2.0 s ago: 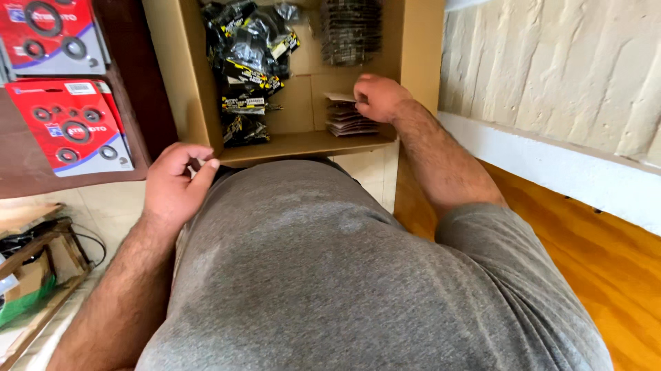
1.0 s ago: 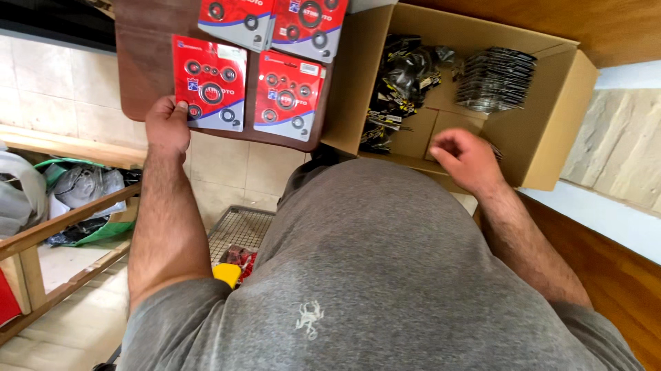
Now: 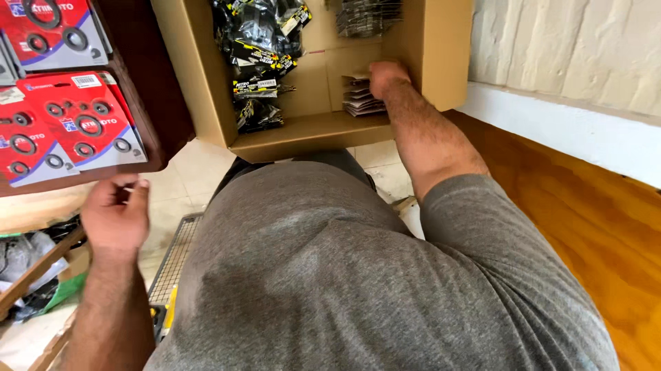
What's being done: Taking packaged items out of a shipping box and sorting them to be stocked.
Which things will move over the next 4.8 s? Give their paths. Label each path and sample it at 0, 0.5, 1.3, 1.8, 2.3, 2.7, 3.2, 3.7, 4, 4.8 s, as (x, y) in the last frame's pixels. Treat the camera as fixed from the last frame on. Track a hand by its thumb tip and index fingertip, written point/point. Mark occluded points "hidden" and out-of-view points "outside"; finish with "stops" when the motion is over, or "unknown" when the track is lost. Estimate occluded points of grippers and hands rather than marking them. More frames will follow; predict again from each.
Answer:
red oil seal blister pack: (357, 78) (362, 76) (362, 75) (368, 72) (360, 78) (364, 61) (357, 58) (266, 95) (131, 150) (43, 125)
left hand: (140, 180)/(134, 177) (172, 177)/(168, 174) (192, 182)/(186, 177) (197, 175)/(193, 170) (202, 180)/(198, 175) (207, 174)/(202, 169) (208, 191)/(205, 186) (217, 153)/(188, 122) (106, 173)/(105, 168) (28, 154)/(30, 160)
right hand: (385, 84)/(374, 79) (391, 99)/(384, 88) (380, 95)/(378, 83) (381, 97)/(379, 90) (368, 103)/(372, 94) (375, 105)/(372, 94) (357, 83)/(361, 69) (297, 83)/(297, 81) (170, 143)/(154, 120) (367, 114)/(367, 113)

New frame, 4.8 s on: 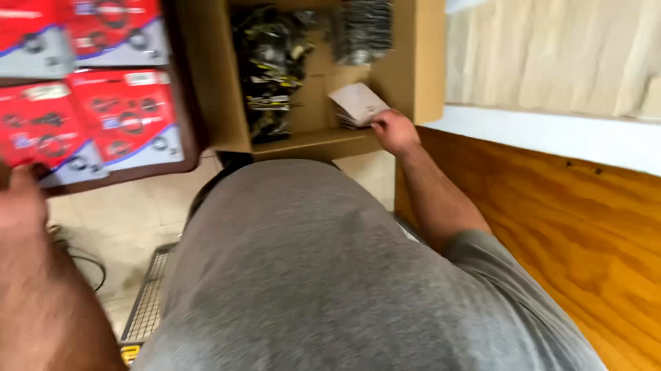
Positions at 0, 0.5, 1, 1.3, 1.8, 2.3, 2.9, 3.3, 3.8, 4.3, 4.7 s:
red oil seal blister pack: (358, 103) (355, 96) (344, 81) (306, 90) (132, 121) (121, 120) stops
red oil seal blister pack: hidden hidden hidden hidden hidden (363, 102) (356, 102) (356, 91) (357, 78) (356, 71) (358, 63)
left hand: (28, 163)/(26, 171) (204, 154)/(197, 153) (243, 144)/(239, 134) (283, 113)/(274, 80) (111, 146)/(112, 139) (105, 143)/(74, 133) (291, 147)/(289, 135) (300, 139)/(298, 125) (290, 143)/(286, 135) (277, 140)/(272, 129) (280, 139)/(276, 126)
right hand: (372, 124)/(372, 123) (348, 117)/(362, 100) (357, 84)/(364, 86) (325, 72)/(331, 67) (304, 113)/(305, 96) (376, 122)/(375, 118) (370, 118)/(366, 110) (362, 117)/(360, 111) (342, 106)/(356, 88) (354, 88)/(363, 80) (369, 83)/(370, 85)

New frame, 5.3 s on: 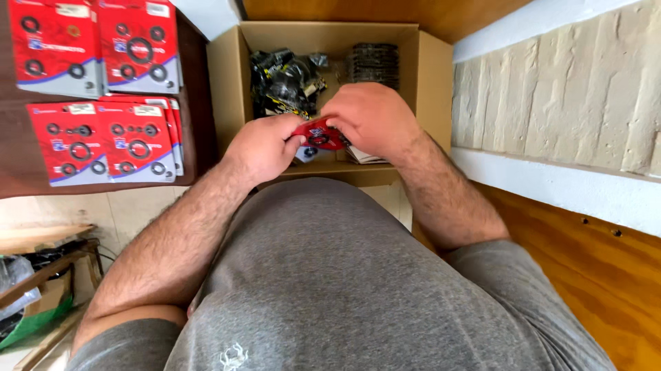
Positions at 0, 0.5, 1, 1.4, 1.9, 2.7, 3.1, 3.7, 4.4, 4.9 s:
red oil seal blister pack: (315, 128) (215, 129) (80, 162) (80, 144) (43, 154) hidden hidden hidden hidden hidden
red oil seal blister pack: (320, 137) (272, 135) (272, 128) (268, 137) (159, 145) (99, 136) (78, 145) stops
red oil seal blister pack: hidden hidden hidden hidden (368, 149) (368, 149) (368, 149) (366, 146) (376, 162) (325, 151)
left hand: (302, 139)/(302, 134) (254, 159)/(244, 132) (60, 172)/(64, 179) (62, 145)/(61, 144) (122, 167)/(128, 154) (77, 148)/(65, 141) (86, 143)/(74, 137) (234, 183)/(233, 176) (251, 187)/(249, 180) (285, 166)/(283, 137)
right hand: (325, 119)/(331, 111) (295, 155)/(294, 140) (290, 139)/(281, 130) (286, 146)/(279, 139) (186, 161)/(178, 147) (310, 175)/(312, 164) (379, 168)/(379, 166) (385, 159)/(384, 148) (391, 179)/(393, 174) (342, 136)/(342, 129)

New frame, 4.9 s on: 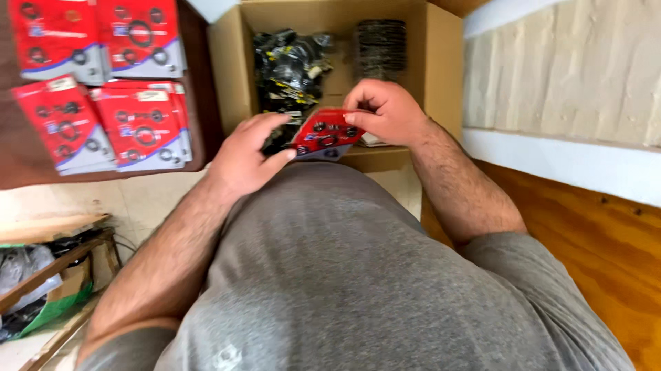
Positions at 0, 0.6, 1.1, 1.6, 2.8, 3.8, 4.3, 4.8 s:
red oil seal blister pack: (328, 134) (136, 126) (141, 126) (140, 117) stops
red oil seal blister pack: (374, 131) (374, 131) (374, 131) (371, 129) (371, 132) outside (22, 42) hidden
left hand: (288, 150)/(285, 120) (117, 144)/(121, 143) (128, 142)/(113, 134) (218, 171)/(217, 169) (246, 161)/(243, 156) outside (13, 54)/(6, 50) (88, 115)/(93, 112)
right hand: (346, 118)/(346, 110) (297, 137)/(294, 127) (369, 156)/(370, 151) (394, 143)/(385, 134) (383, 139)/(383, 136) (310, 129)/(308, 117) (349, 171)/(351, 168) (383, 146)/(382, 141)

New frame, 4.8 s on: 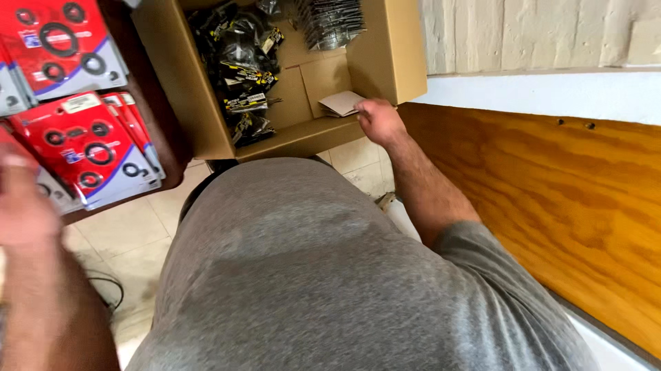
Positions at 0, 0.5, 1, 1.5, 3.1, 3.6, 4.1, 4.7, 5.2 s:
red oil seal blister pack: (343, 102) (341, 101) (328, 70) (256, 119) hidden hidden outside stops
red valve seal blister pack: hidden hidden (335, 99) (335, 99) (335, 99) (331, 98) (277, 92) outside outside
left hand: (15, 159)/(20, 153) (205, 192)/(201, 185) (235, 165)/(230, 153) (222, 133)/(217, 118) unknown
right hand: (359, 117)/(356, 111) (363, 106)/(349, 103) (341, 61)/(342, 62) (279, 77)/(277, 77) (342, 108)/(341, 105) (355, 89)/(349, 89) (311, 73)/(318, 72) (285, 144)/(283, 131) (329, 152)/(332, 156)

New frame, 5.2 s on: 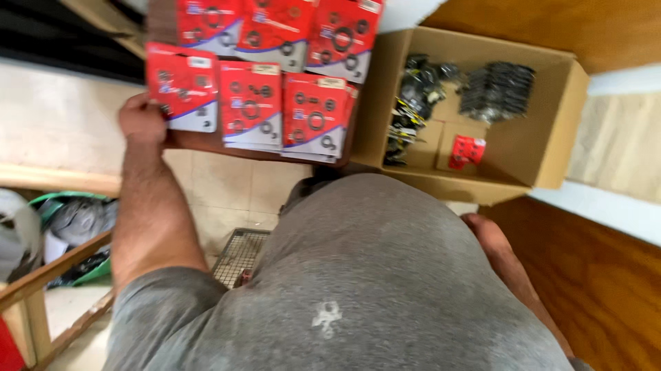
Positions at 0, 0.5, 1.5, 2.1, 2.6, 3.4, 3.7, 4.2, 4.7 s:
small red valve seal pack: (467, 153) (467, 153) (476, 152) (461, 181) (193, 97) (177, 68) stops
left hand: (154, 96)/(152, 92) (217, 134)/(229, 133) (348, 211)/(350, 210) (437, 179)/(439, 171) (177, 107)/(178, 103) (184, 134)/(182, 127) (175, 106)/(178, 97) (141, 78)/(150, 72) (152, 95)/(162, 91)
right hand: (463, 210)/(458, 215) (481, 175)/(482, 166) (469, 158)/(474, 157) (459, 169)/(458, 159) (406, 190)/(408, 183) (391, 202)/(394, 199) (370, 210)/(374, 207) (281, 234)/(284, 230) (258, 234)/(264, 231)

